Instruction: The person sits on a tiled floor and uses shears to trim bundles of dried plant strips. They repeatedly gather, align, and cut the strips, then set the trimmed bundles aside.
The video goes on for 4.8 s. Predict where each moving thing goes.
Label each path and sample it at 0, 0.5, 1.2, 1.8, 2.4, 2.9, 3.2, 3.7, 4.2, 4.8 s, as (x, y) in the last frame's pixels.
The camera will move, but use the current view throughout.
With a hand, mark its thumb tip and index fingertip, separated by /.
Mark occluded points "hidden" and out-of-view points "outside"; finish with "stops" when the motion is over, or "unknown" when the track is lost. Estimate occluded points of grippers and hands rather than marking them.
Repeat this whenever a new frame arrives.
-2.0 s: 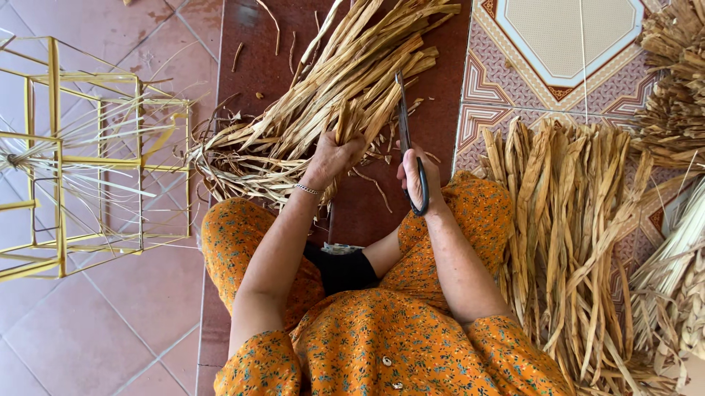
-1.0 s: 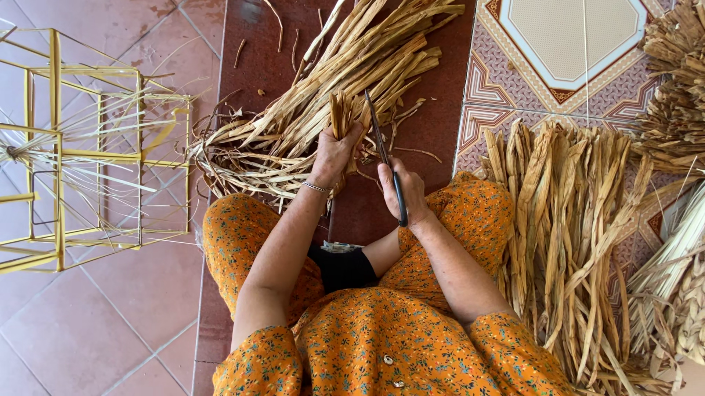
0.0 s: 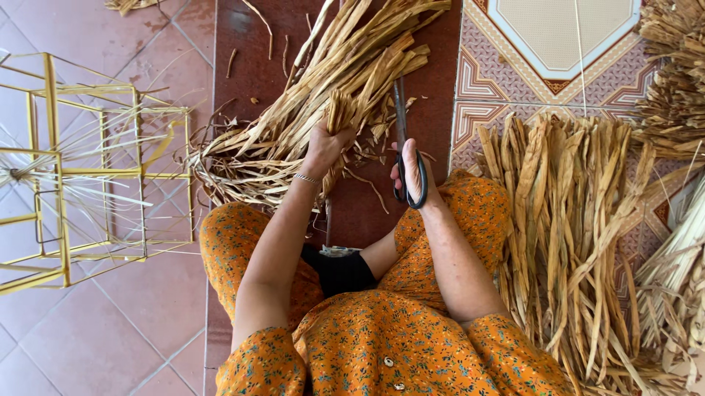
black-handled metal shears: (404, 143) (401, 142) (393, 144) (372, 156) (415, 137) (399, 144) (394, 145) (389, 143) (407, 124) (399, 129)
small bunch of dried plant strips: (337, 121) (329, 138) (323, 135) (329, 131) (356, 112) (332, 117) (325, 129) (330, 138) (341, 145) (342, 132)
left hand: (352, 132)/(354, 126) (346, 148)/(349, 144) (342, 141)/(344, 139) (348, 133)/(350, 139) (352, 119)/(346, 118) (350, 122)/(351, 121) (343, 134)/(345, 130) (347, 148)/(350, 143) (357, 157)/(360, 149) (347, 128)/(352, 121)
right hand: (412, 142)/(394, 145) (406, 146)/(391, 142) (390, 155)/(385, 145) (372, 165)/(368, 163) (422, 134)/(401, 140) (407, 143)/(390, 143) (396, 146)/(384, 144) (389, 149)/(378, 152) (380, 140)/(396, 119) (374, 152)/(388, 126)

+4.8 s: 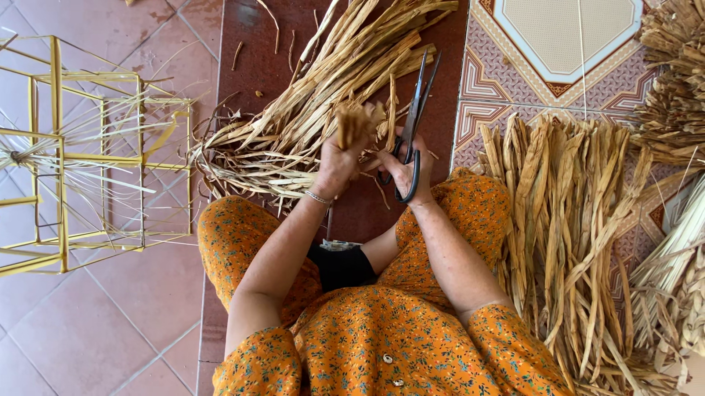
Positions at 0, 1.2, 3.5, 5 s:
black-handled metal shears: (410, 132) (384, 151) hidden (377, 167)
small bunch of dried plant strips: (351, 132) (338, 130) (242, 42) (351, 134)
right hand: (383, 154)/(398, 129) (386, 161)/(376, 152) (236, 61)/(242, 42) (377, 125)/(349, 120)

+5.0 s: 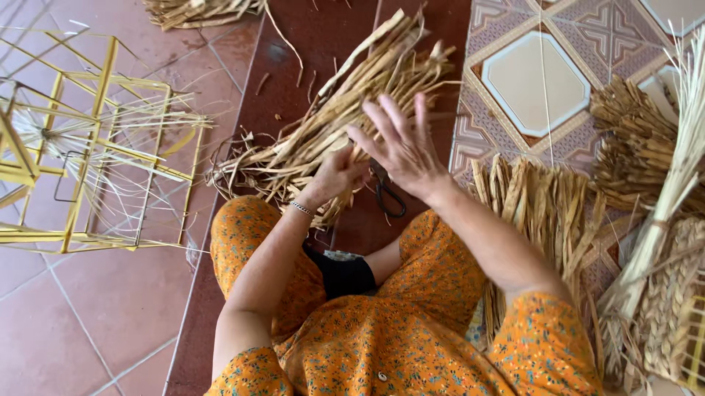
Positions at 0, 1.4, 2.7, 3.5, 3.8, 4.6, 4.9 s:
black-handled metal shears: (381, 181) (385, 174) (401, 181) (383, 171) (390, 175) (361, 185) (352, 178)
small bunch of dried plant strips: (358, 148) (340, 141) (320, 130) (317, 138) (311, 139) (264, 150) (268, 151)
left hand: (367, 165)/(365, 162) (342, 143)/(336, 121) (317, 145)/(317, 141) (316, 154)/(316, 143) (307, 152)/(309, 146) (253, 161)/(255, 169) (261, 165)/(262, 174)
right hand: (386, 140)/(361, 132) (397, 198)/(381, 169) (406, 204)/(390, 181) (381, 190)/(382, 162) (396, 186)/(378, 176) (368, 200)/(352, 179) (353, 198)/(345, 174)

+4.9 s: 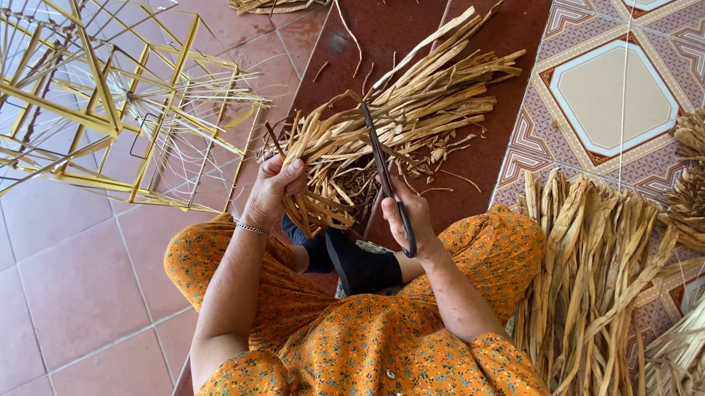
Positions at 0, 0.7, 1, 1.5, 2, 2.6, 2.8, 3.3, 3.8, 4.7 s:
black-handled metal shears: (387, 180) (427, 170) (438, 165) (405, 199) (411, 194) (407, 198) (409, 200) (403, 233) (383, 202) (376, 188)
small bunch of dried plant strips: (306, 148) (288, 170) (293, 165) (296, 172) (295, 180) (291, 175) (289, 180) (265, 156) (266, 158) (246, 144)
left hand: (298, 161)/(298, 170) (275, 187)/(274, 196) (274, 183)/(275, 191) (268, 193)/(277, 194) (270, 201)/(273, 206) (268, 200)/(270, 205) (269, 200)/(272, 206) (254, 167)/(257, 181) (256, 170)/(257, 182) (239, 162)/(243, 166)
right hand: (386, 202)/(381, 176) (440, 180)/(420, 156) (451, 178)/(422, 165) (438, 201)/(392, 208) (429, 197)/(398, 200) (437, 204)/(391, 194) (435, 201)/(395, 201) (429, 241)/(388, 221) (403, 203)/(368, 208) (383, 177)/(368, 192)

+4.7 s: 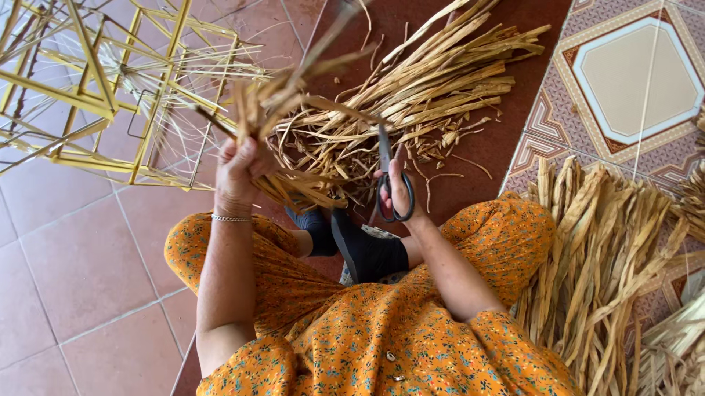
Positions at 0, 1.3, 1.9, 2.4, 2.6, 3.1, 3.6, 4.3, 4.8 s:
black-handled metal shears: (388, 172) (446, 152) (450, 133) stops
small bunch of dried plant strips: (259, 123) (446, 198) (696, 267) (611, 298) (583, 300) hidden hidden hidden hidden
large bundle of dried plant strips: (589, 270) (589, 270) (589, 270) (589, 270) (589, 270) (589, 270) (589, 270) (620, 273) (622, 276)
left hand: (252, 142)/(255, 146) (450, 224)/(451, 179) (428, 150)/(434, 140) (437, 147)/(443, 140) (445, 156)/(450, 148) (435, 152)/(440, 148) (402, 142)/(407, 138) (392, 134)/(393, 130) (393, 133)/(395, 129)
right hand: (398, 162)/(381, 176) (416, 201)/(421, 187) outside (630, 330)/(627, 326) (600, 332)/(588, 324) (556, 349)/(541, 338) (658, 220)/outside (573, 219)/(668, 210) (588, 221)/(668, 204)

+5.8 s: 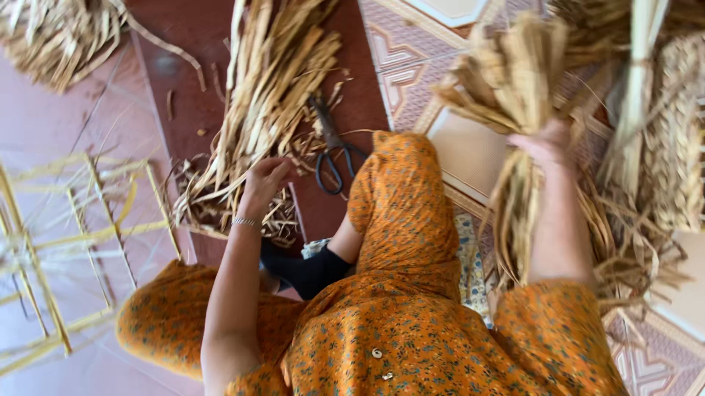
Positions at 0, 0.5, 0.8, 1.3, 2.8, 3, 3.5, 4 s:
large bundle of dried plant strips: (534, 165) (491, 174) (470, 177) (423, 168) (355, 214) (372, 224) (375, 232) (380, 219)
single dried plant strip: hidden hidden (252, 147) (297, 187) (356, 114) (343, 124) (367, 136) (329, 163)
left hand: (285, 163)/(290, 164) (280, 145)/(280, 141) (270, 146)/(269, 147) (314, 159)/(321, 157) (313, 205)/(331, 193) (309, 200)/(328, 190) (310, 197)/(325, 189) (328, 187)/(342, 183)
right hand: (511, 141)/(534, 122) (460, 183)/(463, 153) (438, 186)/(441, 146) (388, 202)/(391, 157) (356, 148)/(349, 145) (369, 132)/(367, 120) (375, 159)/(375, 130) (311, 240)/(297, 209)

